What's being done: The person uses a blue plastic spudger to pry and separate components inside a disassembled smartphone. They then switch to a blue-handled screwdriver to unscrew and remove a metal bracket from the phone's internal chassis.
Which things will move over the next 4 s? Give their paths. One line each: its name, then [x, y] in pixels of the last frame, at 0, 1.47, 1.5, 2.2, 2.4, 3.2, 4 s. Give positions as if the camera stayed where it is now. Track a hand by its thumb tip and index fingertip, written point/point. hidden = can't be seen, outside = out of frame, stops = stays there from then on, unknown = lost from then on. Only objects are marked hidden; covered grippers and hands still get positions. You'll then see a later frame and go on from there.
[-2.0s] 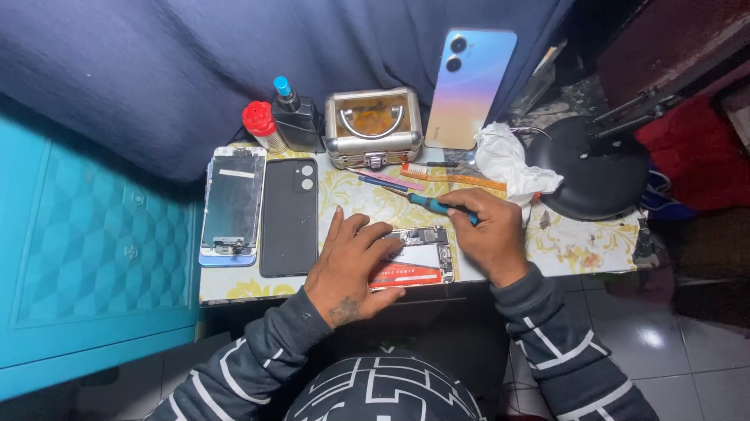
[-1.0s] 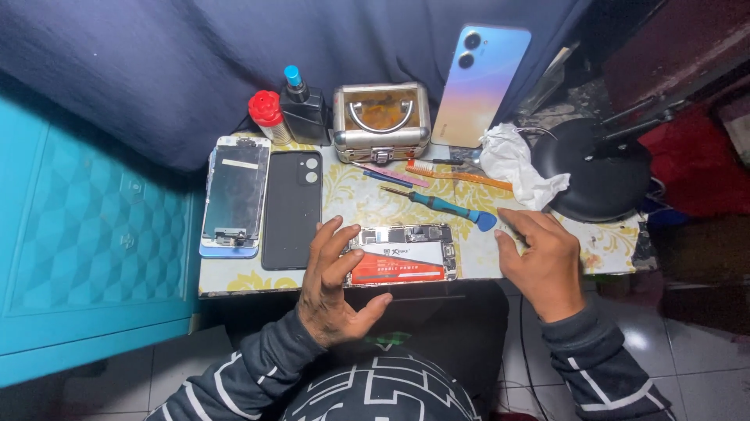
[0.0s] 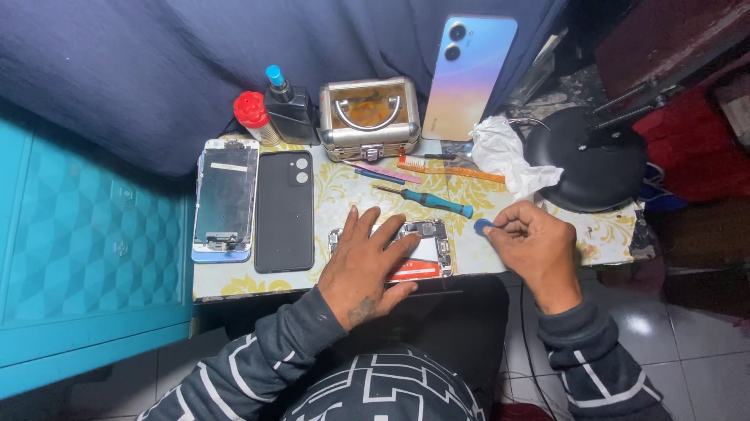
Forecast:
blue plastic pry pick: [483, 227] [445, 247] [445, 248] [447, 247] [445, 246] [465, 241] [437, 213]
left hand: [414, 287]/[416, 241] [421, 282]/[426, 234] [420, 282]/[425, 234] [419, 285]/[426, 236] [419, 285]/[426, 236] [421, 279]/[416, 214] [410, 293]/[388, 249]
right hand: [497, 229]/[496, 225] [455, 247]/[449, 226] [455, 247]/[449, 227] [455, 245]/[449, 226] [456, 244]/[448, 225] [471, 244]/[471, 227] [445, 217]/[445, 192]

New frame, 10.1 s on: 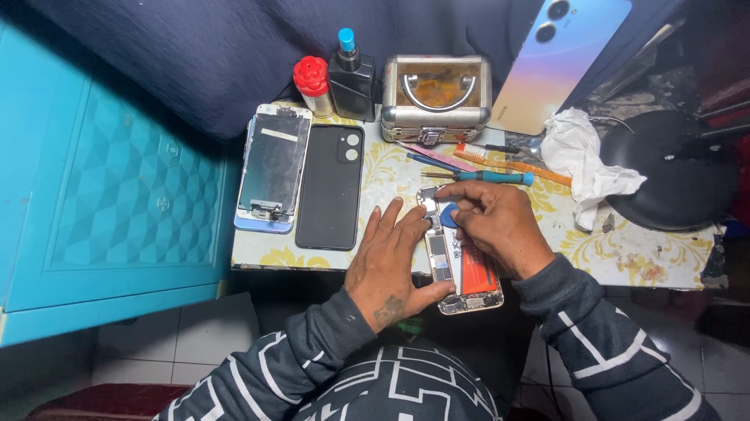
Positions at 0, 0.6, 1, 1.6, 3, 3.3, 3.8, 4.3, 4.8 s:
blue plastic pry pick: [450, 215] [449, 217] [451, 215] [472, 214] [478, 213] [479, 212] [481, 214] [481, 213] [492, 213]
opened phone chassis with red and white battery: [461, 249] [460, 250] [459, 249] [459, 245] [448, 239] [448, 237] [451, 238] [450, 238] [443, 237]
left hand: [457, 289]/[428, 228] [457, 289]/[426, 234] [458, 290]/[425, 233] [448, 279]/[425, 218] [459, 286]/[440, 208] [462, 278]/[440, 203] [467, 277]/[433, 208] [467, 310]/[443, 221] [436, 293]/[439, 218]
right hand: [457, 216]/[440, 196] [459, 214]/[442, 196] [464, 213]/[449, 195] [487, 211]/[482, 190] [487, 211]/[488, 189] [488, 210]/[489, 187] [491, 215]/[490, 189] [490, 212]/[491, 191] [499, 213]/[508, 189]

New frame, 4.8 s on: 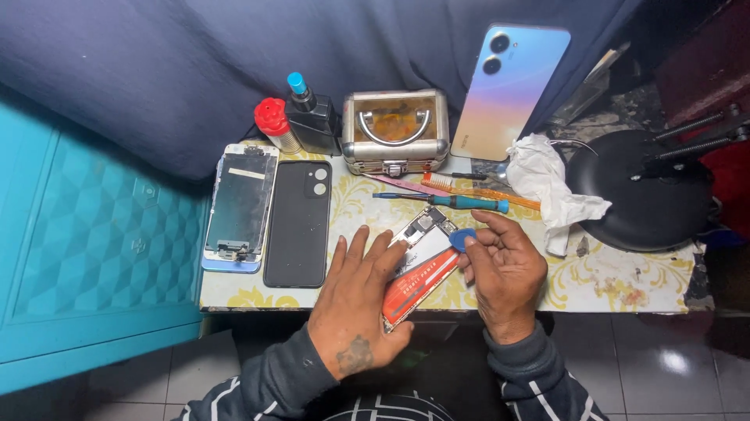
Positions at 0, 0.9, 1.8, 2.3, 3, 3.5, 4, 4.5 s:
blue plastic pry pick: [462, 240] [481, 238] [481, 240] [496, 241] [489, 237] [478, 238] [474, 239] [465, 241]
opened phone chassis with red and white battery: [410, 268] [408, 262] [399, 253] [406, 259] [408, 258] [408, 251] [418, 249] [409, 254]
left hand: [406, 327]/[404, 249] [373, 302]/[421, 241] [397, 288]/[420, 212] [399, 290]/[429, 215] [402, 289]/[426, 211] [407, 283]/[413, 203] [421, 284]/[422, 197] [416, 291]/[418, 200]
right hand: [468, 239]/[476, 215] [487, 239]/[501, 213] [487, 243]/[507, 215] [503, 241]/[524, 217] [495, 238]/[512, 210] [483, 237]/[503, 209] [479, 239]/[497, 213] [471, 241]/[484, 214]

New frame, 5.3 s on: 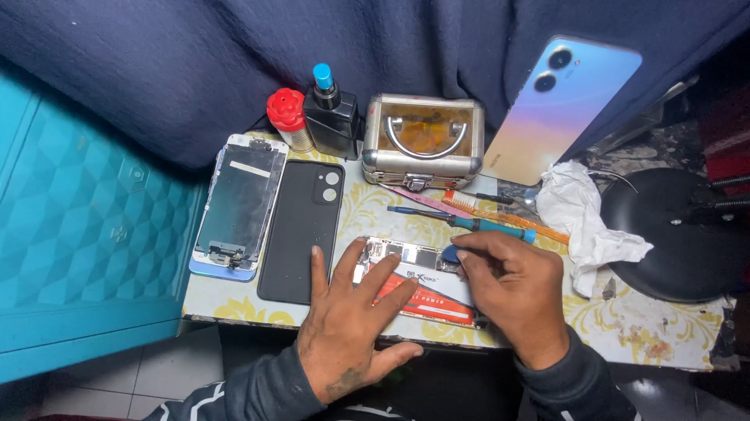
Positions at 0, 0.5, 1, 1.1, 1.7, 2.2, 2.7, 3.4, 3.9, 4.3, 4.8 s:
blue plastic pry pick: [454, 254] [436, 235] [436, 241] [436, 242] [434, 244] [432, 248] [429, 264] [471, 243] [472, 233] [474, 234] [469, 239]
left hand: [421, 353]/[412, 286] [423, 342]/[416, 282] [424, 341]/[416, 284] [424, 341]/[415, 286] [420, 328]/[414, 290] [414, 324]/[423, 281] [419, 322]/[417, 257] [411, 320]/[418, 225] [413, 319]/[409, 222] stops
right hand: [465, 251]/[458, 243] [440, 235]/[435, 229] [440, 241]/[436, 233] [439, 243]/[436, 235] [438, 242]/[434, 235] [451, 245]/[431, 245] [436, 256]/[424, 263] [479, 241]/[483, 238] [477, 234]/[483, 224] [481, 236]/[484, 226] [474, 241]/[480, 231]

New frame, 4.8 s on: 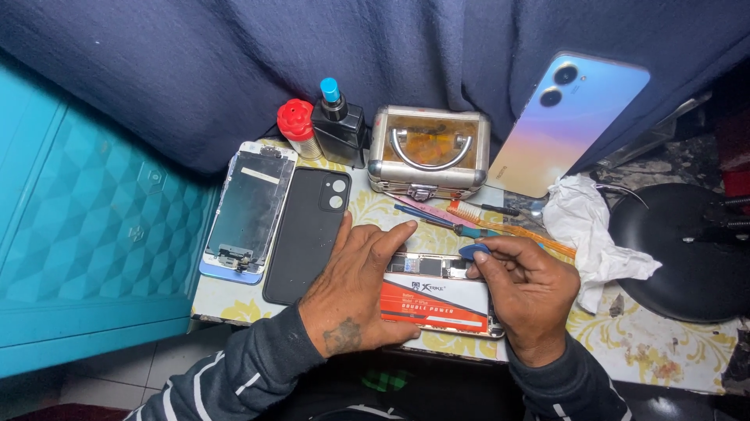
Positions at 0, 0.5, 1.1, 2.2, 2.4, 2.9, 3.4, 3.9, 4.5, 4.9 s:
blue plastic pry pick: [473, 251] [480, 257] [490, 250] [497, 237] stops
left hand: [416, 333]/[411, 228] [373, 292]/[367, 203] [351, 272]/[355, 200] [382, 333]/[367, 219] [382, 325]/[366, 219] [381, 318]/[371, 221] [379, 316]/[368, 224] [377, 311]/[372, 220] [379, 313]/[374, 228] [378, 314]/[375, 225]
right hand: [479, 253]/[485, 243] [487, 256]/[492, 247] [495, 250]/[503, 239] [503, 239]/[508, 223] [505, 238]/[510, 225] [504, 239]/[511, 225] [503, 238]/[507, 224] [503, 239]/[511, 225] [504, 237]/[511, 222] [502, 234]/[505, 222]

